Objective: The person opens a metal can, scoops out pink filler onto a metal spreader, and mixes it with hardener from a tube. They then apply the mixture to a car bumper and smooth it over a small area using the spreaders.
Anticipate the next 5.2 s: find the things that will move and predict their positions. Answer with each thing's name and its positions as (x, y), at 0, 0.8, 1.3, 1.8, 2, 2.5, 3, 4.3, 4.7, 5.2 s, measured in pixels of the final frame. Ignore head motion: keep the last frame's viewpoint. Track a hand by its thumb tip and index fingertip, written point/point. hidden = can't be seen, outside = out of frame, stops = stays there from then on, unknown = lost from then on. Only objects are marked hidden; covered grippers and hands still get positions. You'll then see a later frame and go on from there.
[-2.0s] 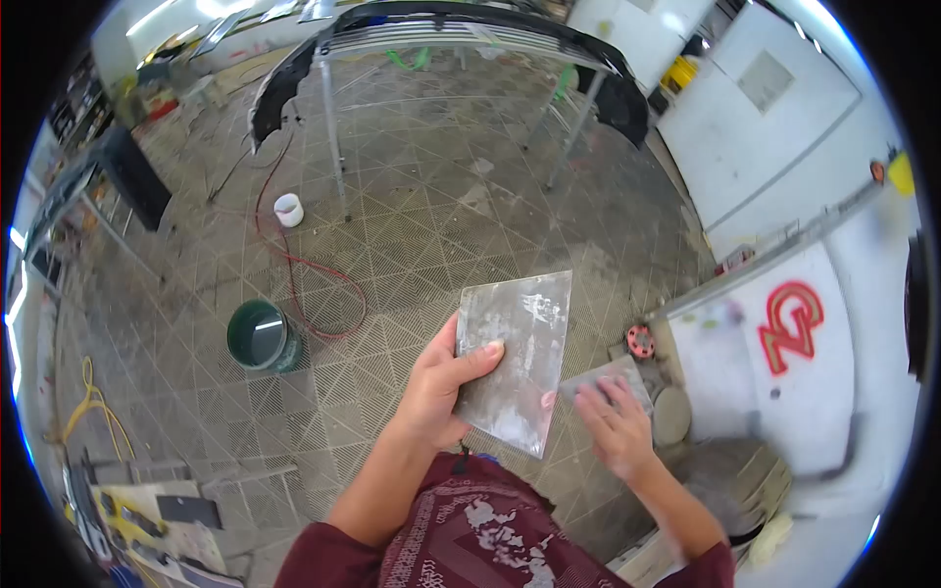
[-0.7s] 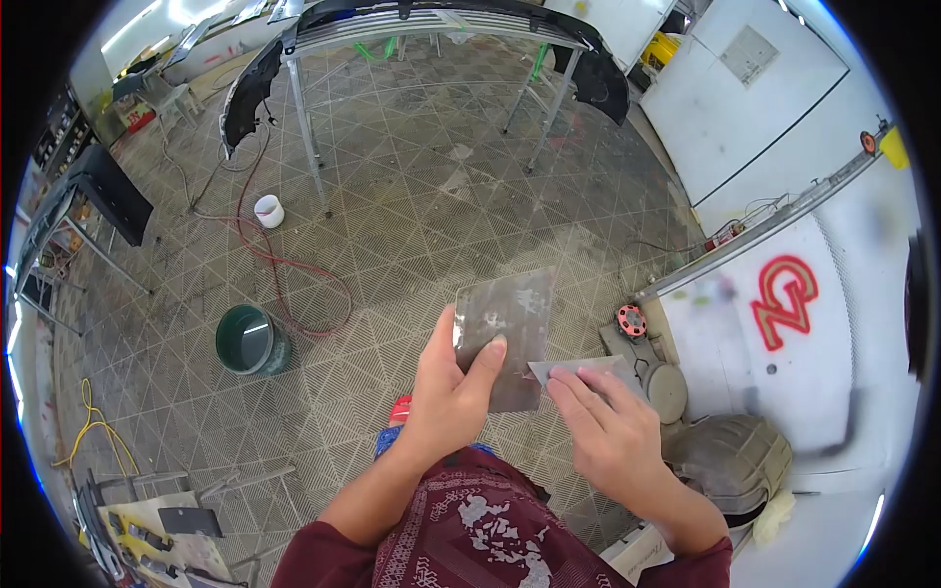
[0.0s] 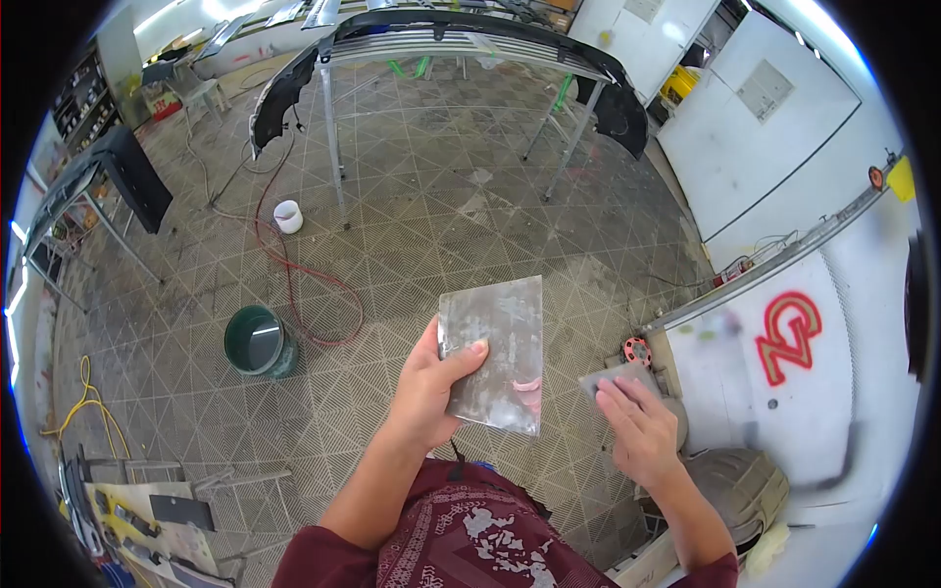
large metal spreader: (494, 354) (494, 357) (488, 347) (481, 355) (473, 344) (449, 346) (469, 335) (463, 354) (486, 350) (448, 338)
small metal spreader: (620, 388) (605, 394) (584, 401) (591, 405) (562, 406) (602, 360) (568, 395) (622, 390) (579, 403) (593, 388)
left hand: (486, 342)/(481, 311) (481, 345)/(480, 307) (486, 340)/(477, 304) (474, 343)/(469, 307) (471, 342)/(462, 307) (438, 333)/(443, 301) (465, 330)/(457, 294) (450, 342)/(452, 303) (482, 349)/(472, 309) (434, 326)/(434, 290)
right hand: (613, 415)/(602, 391) (600, 424)/(582, 405) (570, 444)/(553, 412) (584, 409)/(570, 376) (568, 407)/(558, 372) (597, 402)/(576, 376) (562, 439)/(533, 404) (610, 425)/(590, 401) (570, 438)/(547, 406) (585, 417)/(564, 390)

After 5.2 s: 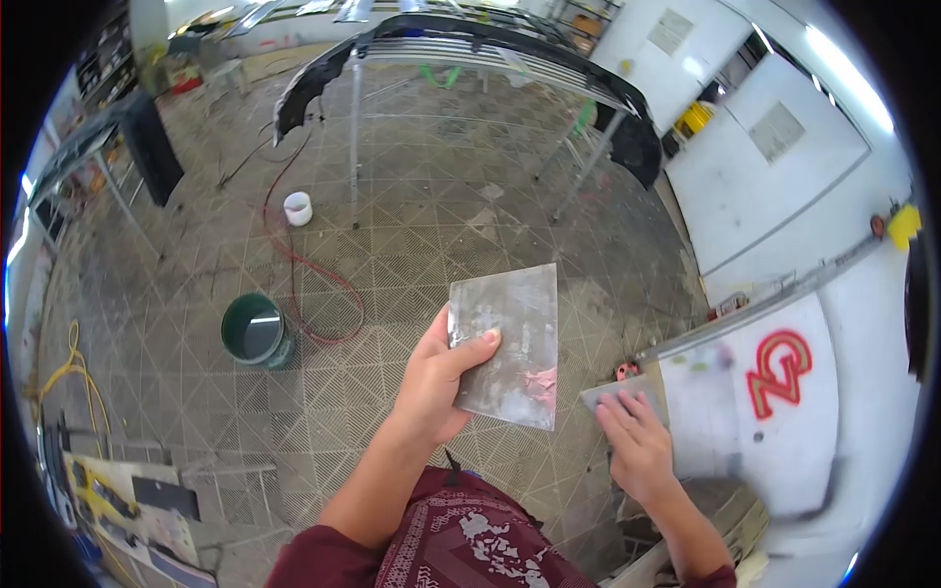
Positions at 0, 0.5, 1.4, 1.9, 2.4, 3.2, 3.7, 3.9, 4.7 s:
large metal spreader: (506, 344) (529, 342) (553, 370) (534, 376) (504, 375) (371, 352) (203, 213) (215, 164) (252, 91)
small metal spreader: (622, 400) (595, 383) (635, 400) (618, 430) (622, 391) (446, 348) (280, 173) (275, 142) (296, 66)
left hand: (498, 331)/(492, 297) (530, 336)/(519, 308) (551, 360)/(545, 324) (532, 363)/(525, 331) (495, 364)/(493, 326) (358, 344)/(351, 317) (195, 205)/(199, 192) (211, 161)/(209, 153) (243, 87)/(243, 88)
right hand: (612, 426)/(598, 400) (592, 414)/(578, 380) (626, 421)/(619, 396) (608, 455)/(595, 432) (602, 430)/(595, 413) (473, 375)/(448, 346) (298, 195)/(268, 181) (281, 163)/(258, 153) (307, 78)/(288, 77)

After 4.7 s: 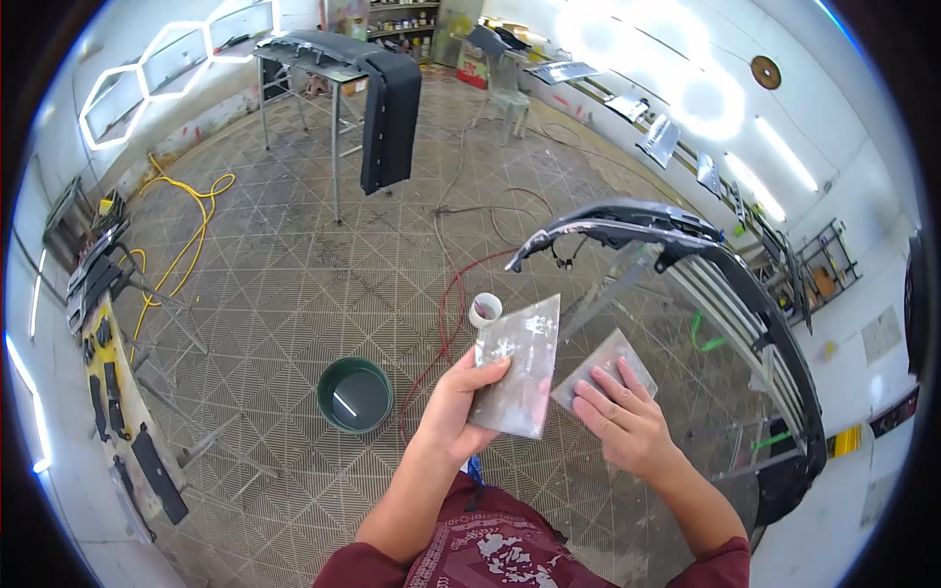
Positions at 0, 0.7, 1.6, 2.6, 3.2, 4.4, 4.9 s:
large metal spreader: (516, 367) (441, 175) (392, 112) (420, 51) (427, 53) (542, 65) (553, 63)
small metal spreader: (604, 376) (513, 183) (441, 97) (449, 58) (444, 47) (544, 71) (554, 62)
left hand: (506, 355)/(508, 326) (438, 171)/(431, 161) (386, 107)/(381, 106) (419, 50)/(419, 49) (423, 48)/(431, 53) (540, 63)/(545, 66) (552, 59)/(558, 65)
right hand: (601, 415)/(581, 397) (513, 210)/(488, 186) (445, 103)/(437, 92) (444, 67)/(439, 58) (432, 54)/(431, 49) (543, 75)/(543, 67) (543, 64)/(545, 56)

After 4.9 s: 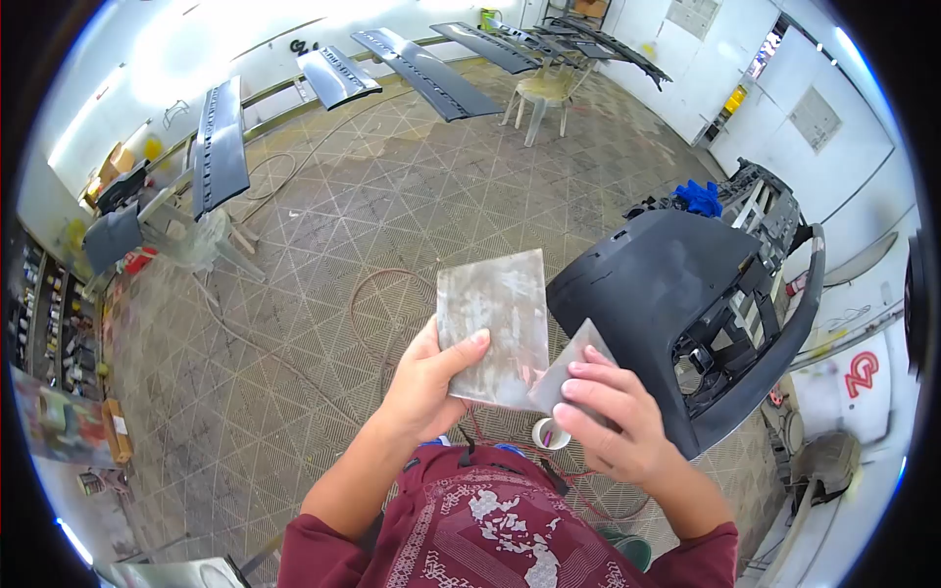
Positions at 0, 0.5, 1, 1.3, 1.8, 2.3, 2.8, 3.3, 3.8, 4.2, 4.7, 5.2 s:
large metal spreader: (493, 328) (422, 276) (394, 276) (369, 289) (396, 263) (472, 267) (577, 286) (641, 304) (648, 228) (632, 193) (655, 200) (693, 232)
small metal spreader: (575, 369) (525, 324) (442, 348) (470, 323) (462, 322) (563, 320) (651, 356) (694, 367) (690, 293) (665, 235) (681, 287) (702, 310)
left hand: (484, 330)/(489, 299) (409, 283)/(428, 258) (384, 281)/(403, 265) (353, 280)/(390, 267) (386, 271)/(399, 256) (453, 258)/(477, 246) (571, 288)/(574, 267) (635, 296)/(639, 285) (644, 232)/(646, 226) (629, 189)/(635, 193) (650, 194)/(661, 203) (687, 228)/(693, 234)
right hand: (566, 423)/(552, 409) (520, 376)/(495, 334) (438, 401)/(404, 352) (455, 379)/(427, 348) (445, 362)/(427, 321) (535, 370)/(521, 336) (648, 365)/(670, 339) (666, 396)/(674, 378) (664, 312)/(666, 279) (634, 247)/(640, 219) (654, 306)/(664, 270) (665, 313)/(681, 284)

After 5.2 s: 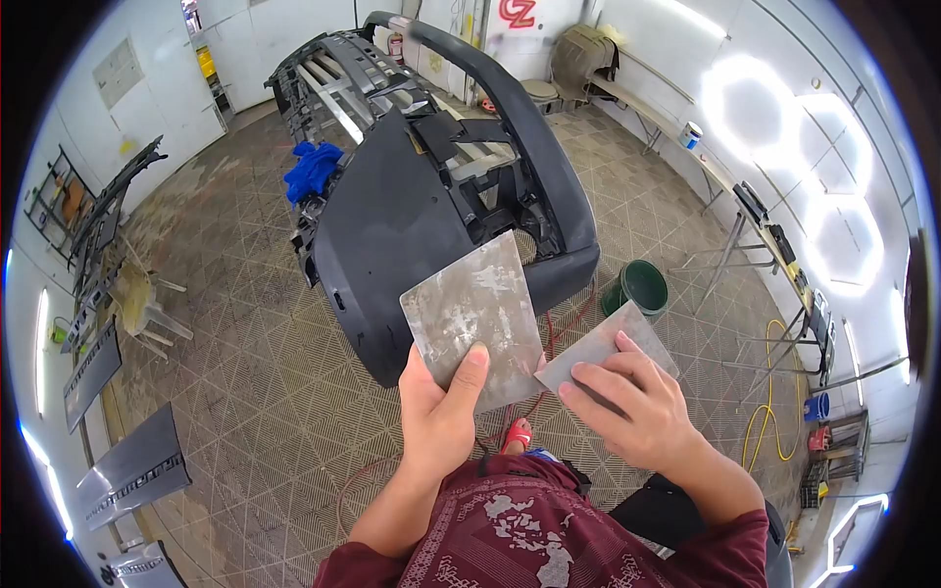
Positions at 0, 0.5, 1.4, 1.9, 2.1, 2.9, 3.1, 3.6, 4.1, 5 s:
large metal spreader: (473, 322) (501, 301) (513, 252) (504, 253) (503, 253) (497, 253) (495, 254) (491, 252) (491, 250) (482, 252)
small metal spreader: (606, 357) (626, 399) (601, 294) (590, 271) stops
left hand: (476, 343)/(467, 314) (498, 312)/(479, 282) (512, 251)/(508, 233) (498, 256)/(507, 243) (497, 254)/(505, 245) (491, 253)/(499, 241) (488, 253)/(496, 242) (485, 252)/(494, 241) (484, 251)/(495, 239) (475, 255)/(488, 239)
right hand: (595, 413)/(571, 387) (642, 398)/(635, 354) (600, 301)/(605, 283) (589, 287)/(594, 267) (586, 286)/(592, 265) (583, 283)/(589, 263) (581, 281)/(588, 263) (579, 283)/(586, 264) stops

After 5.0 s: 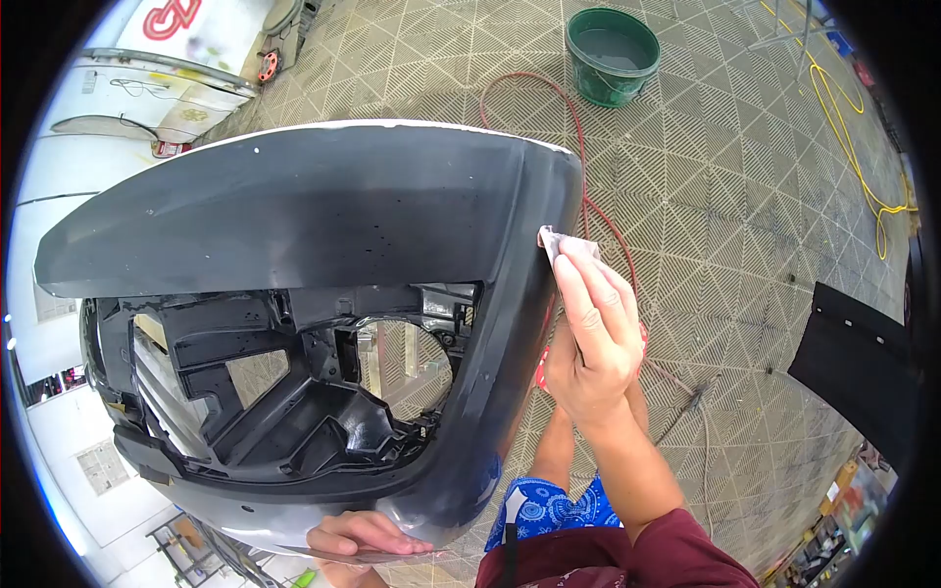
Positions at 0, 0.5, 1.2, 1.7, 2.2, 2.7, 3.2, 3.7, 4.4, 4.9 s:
large metal spreader: (362, 557) (362, 558) (362, 559) (441, 451) (432, 508) (302, 498) (292, 507) (306, 524) (296, 528) (305, 525)
small metal spreader: (570, 253) (580, 257) (599, 294) (676, 422) (721, 377) (595, 298) (586, 288) (581, 281) (561, 289) (551, 286)
left hand: (362, 558)/(336, 534) (366, 559)/(337, 535) (360, 558)/(335, 537) (425, 502)/(404, 421) (381, 554)/(374, 460) (296, 522)/(251, 481) (301, 528)/(250, 486) stops
right hand: (567, 298)/(559, 256) (585, 302)/(575, 256) (608, 319)/(597, 267) (671, 450)/(688, 442) (694, 434)/(695, 418) (600, 316)/(595, 249) (597, 300)/(585, 237) (591, 286)/(584, 236) (573, 299)/(553, 249) (572, 311)/(543, 257)

